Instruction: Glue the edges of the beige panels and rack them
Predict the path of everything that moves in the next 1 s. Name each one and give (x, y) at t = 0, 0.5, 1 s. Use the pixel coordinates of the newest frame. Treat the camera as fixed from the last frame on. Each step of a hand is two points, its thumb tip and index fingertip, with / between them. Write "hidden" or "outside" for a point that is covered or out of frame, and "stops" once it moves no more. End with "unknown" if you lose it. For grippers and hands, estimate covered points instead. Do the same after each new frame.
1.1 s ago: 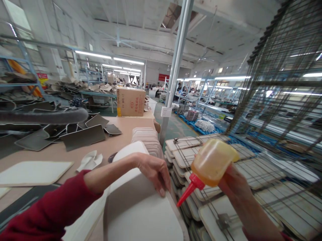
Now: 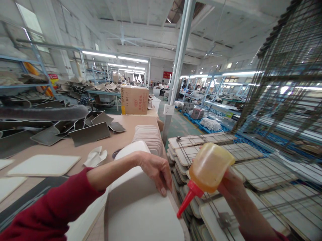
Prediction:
glue squeeze bottle with red nozzle: (209, 169) (212, 173) (215, 176)
beige rounded panel: (143, 209) (139, 212) (135, 215)
left hand: (167, 202)/(171, 202) (164, 202)/(168, 201) (158, 198)/(161, 196)
right hand: (224, 166)/(207, 150) (226, 169)/(210, 158) (229, 173)/(214, 159)

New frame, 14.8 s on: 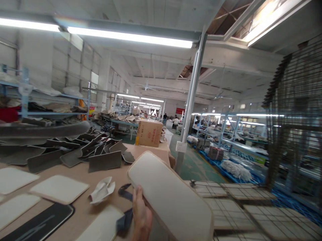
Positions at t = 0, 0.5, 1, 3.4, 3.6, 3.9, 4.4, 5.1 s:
glue squeeze bottle with red nozzle: hidden hidden (263, 220) hidden outside (251, 218) (242, 216) (247, 228)
beige rounded panel: (171, 199) (161, 211) (164, 219) (150, 223) (144, 233) outside outside outside
left hand: (140, 186)/(139, 180) (154, 179)/(156, 176) (159, 186)/(162, 180) (157, 207)/(166, 192) (149, 216)/(162, 200) (141, 227)/(159, 211) (138, 230)/(159, 215) (139, 223)/(160, 215)

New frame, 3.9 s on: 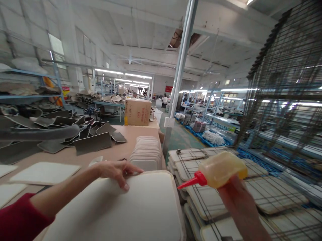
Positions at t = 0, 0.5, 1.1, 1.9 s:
glue squeeze bottle with red nozzle: (221, 171) (214, 171) (217, 178) hidden
beige rounded panel: (121, 211) (119, 213) (116, 213) (110, 214)
right hand: (232, 170)/(227, 159) (225, 173)/(220, 158) (227, 179)/(222, 162) unknown

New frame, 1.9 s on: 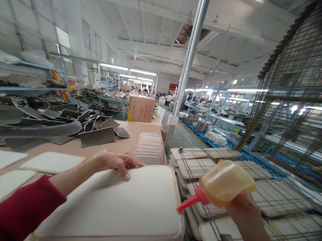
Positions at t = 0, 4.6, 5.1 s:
beige rounded panel: (116, 203) (142, 199) (142, 196)
left hand: (128, 184)/(149, 177) (146, 164)/(150, 158) (145, 162)/(149, 155)

